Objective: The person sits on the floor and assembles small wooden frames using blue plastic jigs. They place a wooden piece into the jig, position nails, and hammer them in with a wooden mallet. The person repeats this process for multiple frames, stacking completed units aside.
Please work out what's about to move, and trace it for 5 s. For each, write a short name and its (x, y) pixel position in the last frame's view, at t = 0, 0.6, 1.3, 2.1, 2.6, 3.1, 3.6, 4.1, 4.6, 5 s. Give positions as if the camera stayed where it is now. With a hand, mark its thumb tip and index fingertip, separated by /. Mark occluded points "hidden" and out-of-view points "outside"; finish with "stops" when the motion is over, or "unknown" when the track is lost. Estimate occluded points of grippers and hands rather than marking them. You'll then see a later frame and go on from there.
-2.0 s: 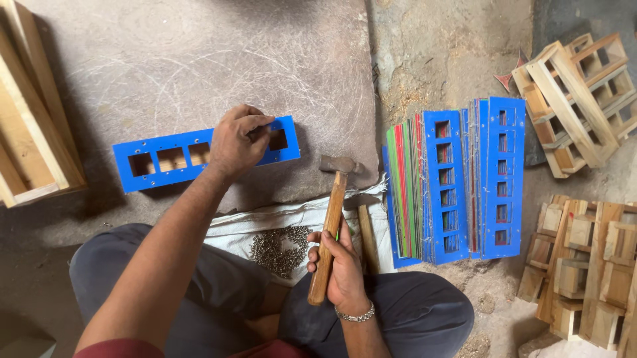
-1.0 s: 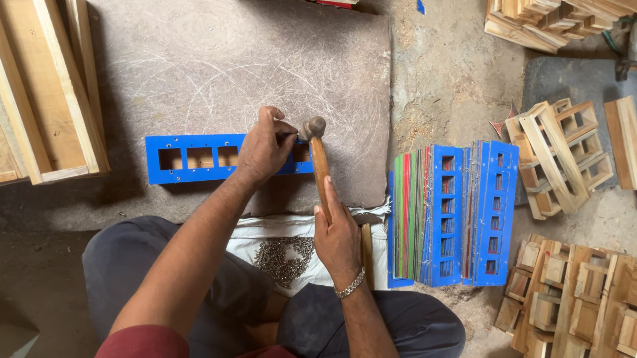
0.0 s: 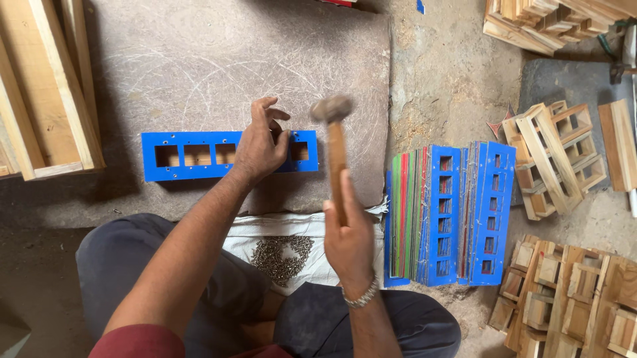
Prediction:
wooden-handled hammer: (336, 151) (339, 147) (335, 182) (346, 237) (345, 244) (346, 244) (346, 241) (344, 237) (335, 246) (295, 210)
wooden box with blue slotted top: (230, 155) (232, 155) (231, 154) (277, 160) (287, 153) (287, 153) (287, 153) (286, 150) (284, 149) (280, 149)
left hand: (284, 132)/(273, 99) (276, 126)/(272, 102) (275, 129)/(273, 105) (217, 192)/(220, 123) (286, 270)/(292, 255) (290, 267)/(292, 262) (238, 164)/(238, 155) (228, 130)/(229, 127) (233, 131)/(233, 133) (231, 136)/(234, 133)
right hand: (330, 203)/(351, 170) (322, 197)/(342, 173) (319, 220)/(343, 192) (335, 251)/(355, 228) (335, 256)/(356, 231) (336, 257)/(358, 233) (335, 251)/(357, 228) (334, 249)/(355, 225) (313, 275)/(343, 247) (284, 261)/(305, 225)

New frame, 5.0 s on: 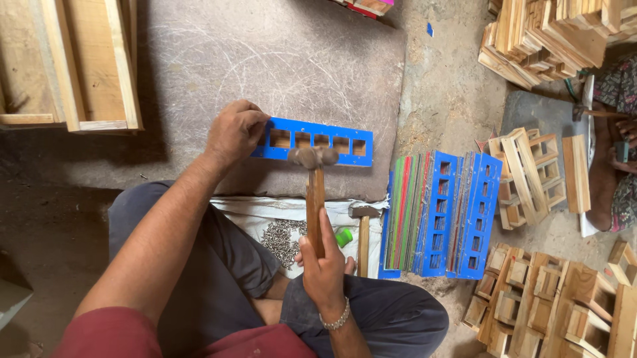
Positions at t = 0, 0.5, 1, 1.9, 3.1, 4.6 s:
wooden-handled hammer: (316, 197) (295, 156) (294, 148) (299, 136) (370, 220) (349, 204)
wooden box with blue slotted top: (304, 141) (304, 146) (306, 145) (305, 143) (317, 123) outside
left hand: (263, 123)/(266, 121) (260, 122)/(249, 98) (261, 122)/(248, 98) (248, 118)/(242, 96) (303, 201)/(306, 155) (287, 100)/(280, 57)
right hand: (302, 242)/(322, 212) (291, 198)/(305, 166) (291, 195)/(303, 162) (295, 189)/(311, 161) (355, 230)/(377, 214) (334, 224)/(349, 214)

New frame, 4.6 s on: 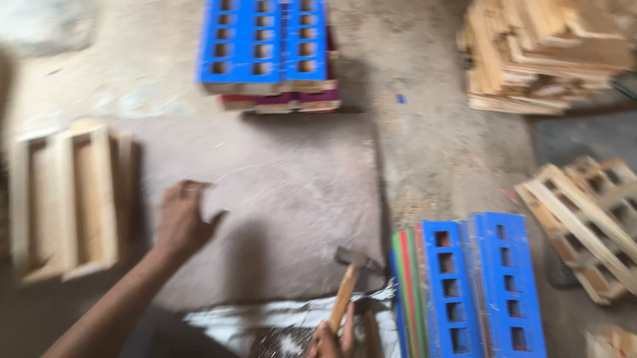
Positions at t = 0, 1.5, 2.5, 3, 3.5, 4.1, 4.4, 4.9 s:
wooden-handled hammer: (344, 293) (319, 307) (296, 288) (304, 329) (254, 331) (255, 295) (331, 310) (329, 302)
open wooden box frame: (88, 199) (223, 234) (212, 237) (211, 244) (272, 233) (271, 238) (259, 228) (242, 238)
left hand: (224, 210)/(207, 180) (217, 236)/(216, 229) (209, 239)/(209, 230) (158, 267)/(161, 260) (223, 261)/(218, 244) (216, 266)/(217, 250) (195, 253)/(193, 248) (393, 298)/(418, 290)
right hand: (326, 320)/(351, 304) (303, 323)/(330, 297) (281, 323)/(303, 289) (287, 354)/(315, 317) outside/(258, 340) (244, 346)/(265, 306) (309, 333)/(339, 303) (315, 323)/(320, 309)

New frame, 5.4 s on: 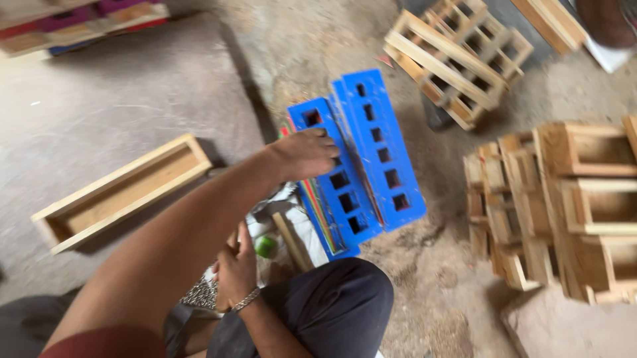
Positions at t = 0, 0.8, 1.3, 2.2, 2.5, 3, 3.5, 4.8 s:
wooden-handled hammer: (234, 239) (229, 219) (213, 244) (213, 244) (213, 244) (213, 244) (214, 224) (232, 217)
open wooden box frame: (121, 194) (121, 194) (116, 186) (106, 206) (108, 190) stops
blue panel with six square holes: (334, 171) (101, 205) (122, 198) (112, 202) (111, 185) (117, 188) (109, 187) (109, 187)
left hand: (316, 166)/(318, 168) (102, 227)/(88, 214) (47, 229)/(31, 226) (33, 245)/(23, 203) (50, 232)/(13, 177) (53, 229)/(48, 225) (64, 251)/(50, 235) (163, 237)/(161, 230)
right hand: (220, 245)/(240, 215) (216, 240)/(236, 215) (178, 199)/(184, 141) (180, 195)/(141, 154) (174, 192)/(141, 138) (182, 197)/(204, 142) (191, 237)/(217, 187) (206, 263)/(223, 247)

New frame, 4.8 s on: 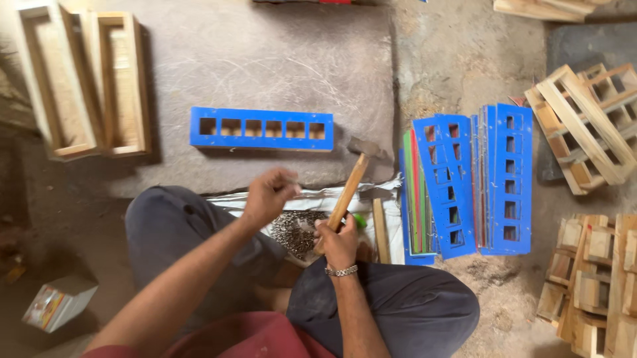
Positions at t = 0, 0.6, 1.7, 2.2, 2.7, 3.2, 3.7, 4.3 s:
wooden-handled hammer: (348, 191) (350, 185) (340, 152) (333, 142) (330, 141) (334, 140) (355, 140) (335, 148)
left hand: (297, 188)/(296, 181) (310, 112)/(314, 108) (310, 115)/(309, 105) (308, 114)/(296, 99) (308, 115)/(295, 99) (305, 115)/(293, 95) (298, 114)/(292, 98) (297, 112)/(290, 95)
right hand: (318, 223)/(333, 214) (316, 216)/(329, 210) (328, 191)/(351, 170) (326, 181)/(340, 157) (326, 182)/(340, 157) (326, 180)/(342, 156) (327, 172)/(339, 148) (321, 186)/(338, 161)

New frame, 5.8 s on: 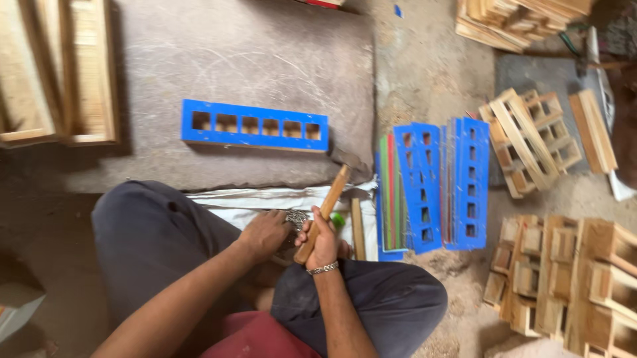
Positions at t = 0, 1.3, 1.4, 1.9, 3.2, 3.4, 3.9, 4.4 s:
wooden-handled hammer: (331, 199) (335, 192) (336, 191) (293, 172) (236, 115) (233, 118) (325, 76) (246, 102)
left hand: (280, 239)/(285, 233) (210, 100)/(212, 98) (211, 101)/(213, 99) (213, 104)/(215, 100) (210, 101)/(188, 78) (209, 101)/(187, 77) (198, 103)/(183, 79) (195, 101)/(183, 81)
right hand: (318, 212)/(312, 207) (334, 199)/(327, 190) (331, 199)/(327, 190) (283, 209)/(303, 185) (243, 160)/(247, 126) (244, 161)/(248, 127) (273, 151)/(297, 122) (245, 155)/(252, 122)

